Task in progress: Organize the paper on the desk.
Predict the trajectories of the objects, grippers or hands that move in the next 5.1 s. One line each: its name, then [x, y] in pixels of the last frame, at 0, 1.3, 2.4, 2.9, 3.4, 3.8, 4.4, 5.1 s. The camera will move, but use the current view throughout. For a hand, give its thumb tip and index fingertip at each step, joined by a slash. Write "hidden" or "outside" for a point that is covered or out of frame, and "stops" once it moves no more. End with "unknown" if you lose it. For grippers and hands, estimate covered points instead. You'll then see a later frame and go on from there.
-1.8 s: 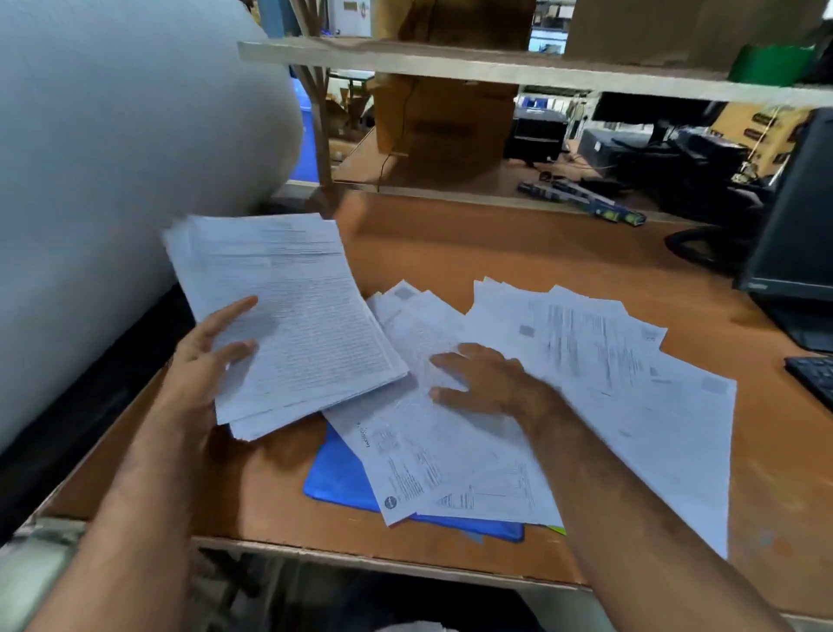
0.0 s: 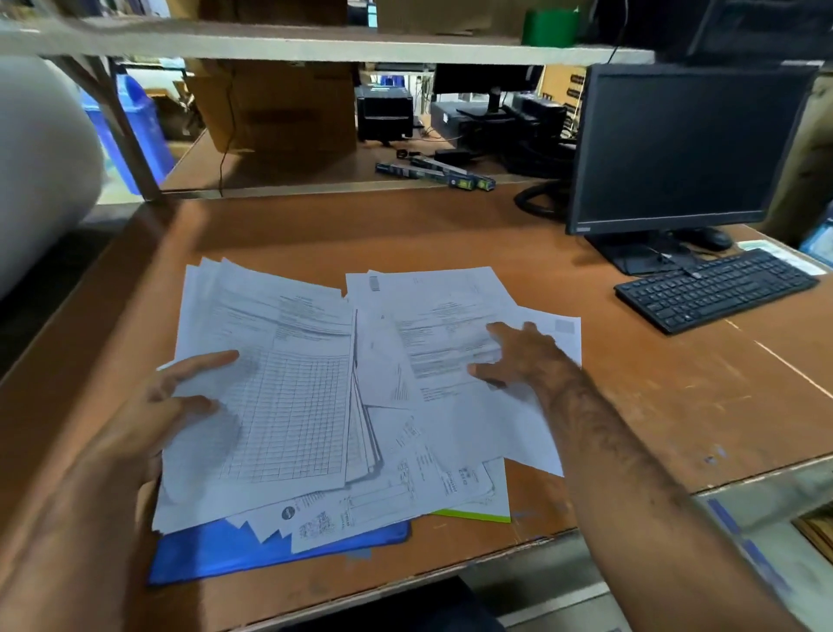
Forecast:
stack of white papers: [263, 397] [317, 413] [314, 406] [331, 408] [296, 390] [300, 395] [309, 415] [309, 416]
white sheet with text and QR code: [458, 358] [324, 391] [316, 386] hidden hidden hidden hidden hidden
white invoice with barcode: hidden [528, 372] [468, 360] [330, 391] [287, 371] [290, 376] [304, 395] [302, 394]
white invoice with barcode: hidden [434, 311] [434, 311] [434, 311] [437, 338] [473, 359] [483, 364] [471, 299]
left hand: [218, 403]/[231, 354] [247, 329]/[265, 319] [263, 398]/[275, 360] [257, 349]/[264, 316] [244, 392]/[255, 353] [247, 392]/[261, 360] [260, 384]/[274, 359] [259, 386]/[273, 363]
right hand: [471, 370]/[492, 325] [372, 384]/[367, 346] [485, 327]/[475, 302] [373, 396]/[379, 343] [412, 354]/[427, 329] [448, 326]/[460, 327] [473, 357]/[509, 328] [521, 258]/[502, 227]

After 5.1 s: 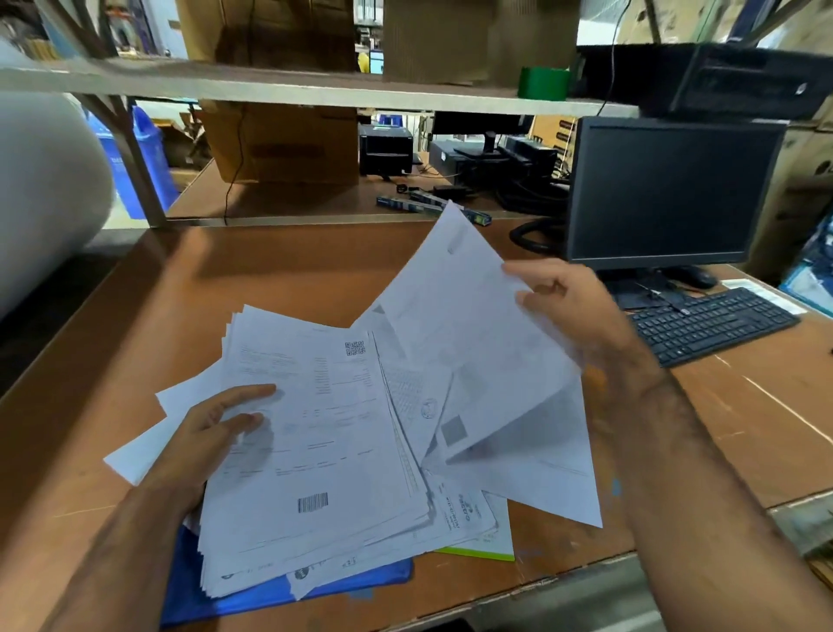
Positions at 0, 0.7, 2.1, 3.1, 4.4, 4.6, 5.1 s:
stack of white papers: [310, 446] [313, 447] [320, 447] [310, 445] [304, 427] stops
white invoice with barcode: [475, 332] [391, 361] [389, 422] [314, 416] [296, 417] [302, 414] [259, 410]
white invoice with barcode: hidden hidden [409, 324] [409, 324] [467, 390] [478, 332] [343, 392]
left hand: [260, 414]/[276, 391] [258, 415]/[274, 388] [255, 418]/[273, 387] [242, 371]/[256, 353] [246, 407]/[252, 372] [272, 409]/[261, 360] [254, 420]/[270, 368]
right hand: [522, 294]/[504, 264] [398, 435]/[416, 365] [427, 368]/[433, 332] [368, 388]/[341, 334] [496, 359]/[479, 341] [525, 299]/[504, 285] [375, 406]/[381, 355]

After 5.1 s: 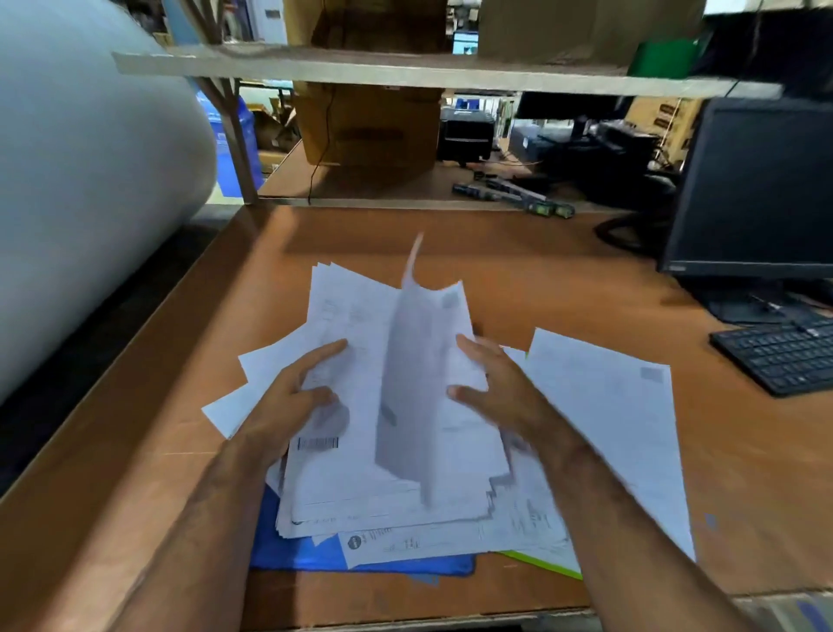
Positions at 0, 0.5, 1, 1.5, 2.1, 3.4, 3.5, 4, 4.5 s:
stack of white papers: [380, 407] [380, 403] [377, 410] [376, 409] [379, 407] [195, 368] [190, 363] [176, 361] [221, 360]
white invoice with barcode: [429, 378] [382, 391] [401, 392] [402, 395] [390, 390] hidden hidden hidden hidden
white invoice with barcode: [612, 424] [612, 424] [617, 426] [596, 392] [517, 304] [170, 358] [169, 352] [163, 348] [215, 351]
white sheet with grid table: hidden hidden hidden hidden hidden [354, 393] [354, 393] [427, 352] [434, 348]
white printed form with boxes: [456, 537] [456, 537] [456, 537] [456, 537] [456, 537] [433, 480] [431, 480] [444, 465] [462, 442]
white sheet with table and round stamp: hidden hidden hidden hidden hidden [550, 391] [631, 369] stops
white form with purple stamps: hidden hidden hidden hidden hidden [458, 314] [544, 316] stops
left hand: [331, 393]/[349, 345] [340, 378]/[335, 326] [337, 385]/[346, 349] [336, 388]/[345, 354] [335, 388]/[346, 353] [147, 379]/[141, 332] [140, 368]/[133, 321] [129, 367]/[119, 320] [179, 365]/[169, 322]
right hand: [445, 395]/[454, 345] [410, 402]/[429, 336] [531, 392]/[557, 366] [599, 402]/[634, 367] [536, 314]/[532, 276] [416, 379]/[452, 347] [389, 394]/[409, 349] [416, 371]/[442, 336] [420, 399]/[457, 359]

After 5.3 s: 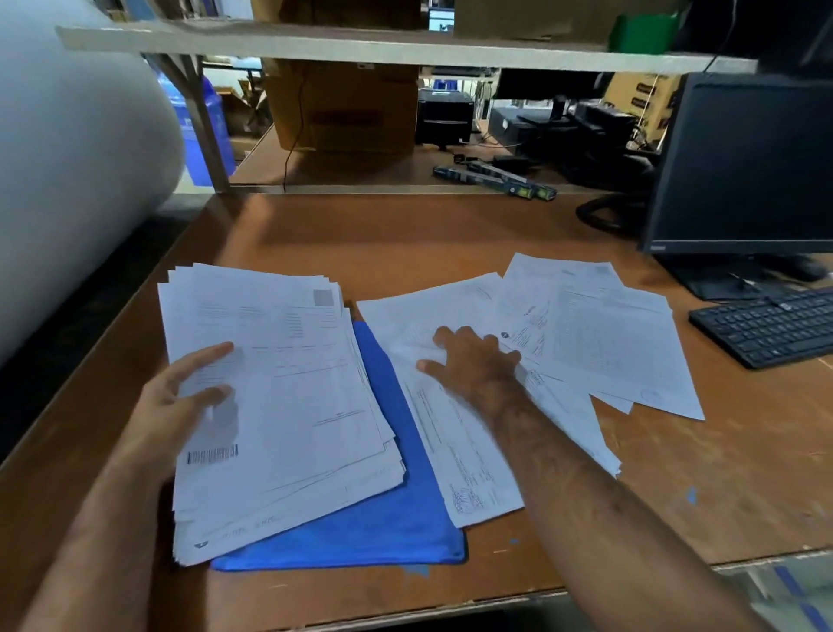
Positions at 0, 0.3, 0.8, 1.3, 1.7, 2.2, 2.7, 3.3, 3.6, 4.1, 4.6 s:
stack of white papers: [276, 407] [287, 408] [310, 406] [329, 409] [319, 395] [251, 343] [276, 418] [256, 425] [273, 411] [304, 414] [332, 416]
white invoice with barcode: [271, 384] [282, 385] [298, 382] hidden hidden hidden hidden hidden hidden hidden hidden
white sheet with grid table: [449, 326] [432, 313] [404, 389] [331, 402] [319, 370] [245, 319] [276, 394] [257, 394] [274, 383] hidden hidden
white printed form with boxes: [495, 437] [493, 432] [525, 444] [525, 444] [506, 416] [413, 472] [452, 427] [473, 393] [498, 385] [416, 363] [334, 392]
white sheet with text and QR code: hidden hidden hidden hidden hidden hidden hidden hidden [434, 479] [434, 479] [478, 415]
left hand: [231, 386]/[235, 346] [241, 381]/[246, 342] [262, 375]/[271, 327] [295, 365]/[270, 308] [278, 372]/[290, 341] [215, 341]/[210, 301] [236, 400]/[244, 363] [209, 409]/[210, 369] [226, 397]/[228, 355] unknown
right hand: [419, 359]/[438, 342] [437, 319]/[435, 313] [424, 398]/[449, 346] [346, 390]/[336, 354] [432, 368]/[445, 336] [400, 384]/[425, 359] [447, 401]/[462, 354] [479, 376]/[504, 341] [514, 352]/[526, 284] [412, 380]/[423, 322] [426, 373]/[464, 328]

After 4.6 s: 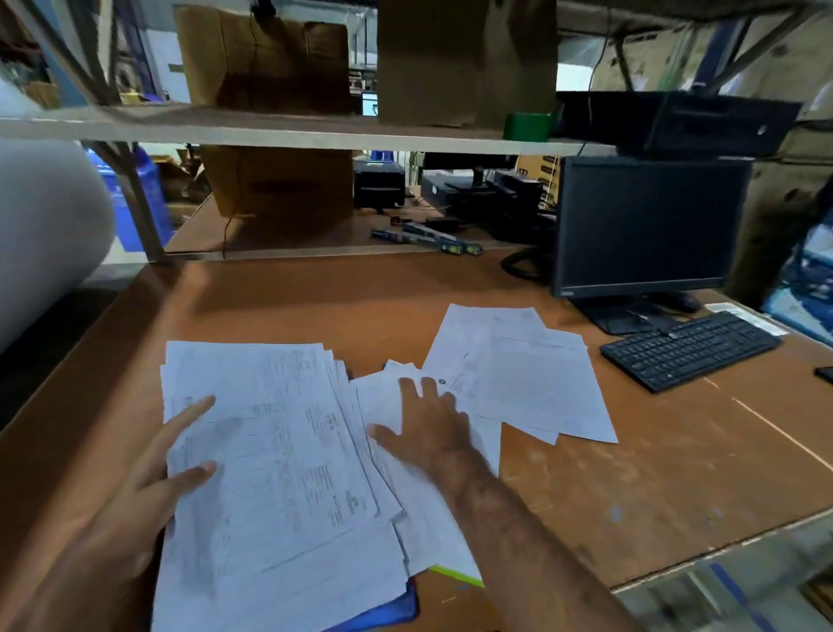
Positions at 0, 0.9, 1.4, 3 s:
stack of white papers: [273, 482] [248, 494] [261, 512] [289, 503]
white printed form with boxes: [273, 456] [244, 459] hidden hidden
white sheet with text and QR code: [423, 463] [430, 378] [275, 440] hidden
white sheet with green stripe: [456, 558] [456, 558] [456, 558] [283, 472]
left hand: [222, 458]/[217, 399] [187, 489]/[215, 436] [154, 400]/[171, 381] [226, 429]/[212, 386]
right hand: [368, 427]/[403, 379] [486, 336]/[455, 325] [319, 458]/[325, 406] [297, 493]/[312, 432]

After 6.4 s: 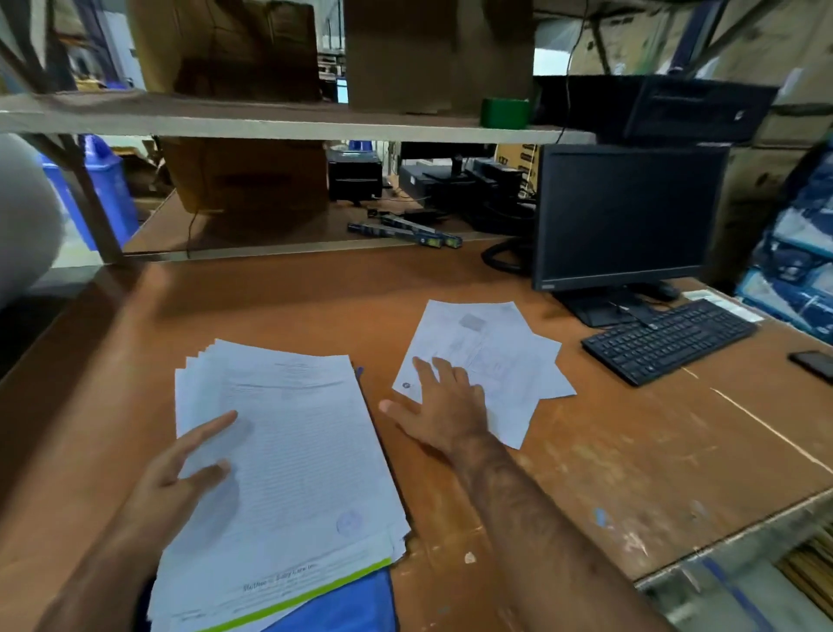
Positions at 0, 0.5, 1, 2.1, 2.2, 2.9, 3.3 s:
white sheet with green stripe: [293, 580] [268, 592] [240, 607] [286, 591] [289, 588] [302, 590] [299, 594]
white form with purple stamps: [471, 365] [424, 343] [276, 470] [281, 457] [286, 456] [218, 490] hidden
white invoice with barcode: hidden [474, 359] [474, 359] [436, 414] [442, 415] [309, 424] [283, 458]
right hand: [382, 402]/[416, 352] [428, 370]/[431, 358] [267, 563]/[272, 490] [464, 420]/[472, 373] [478, 424]/[468, 392] [357, 472]/[368, 389] [364, 399]/[389, 365]

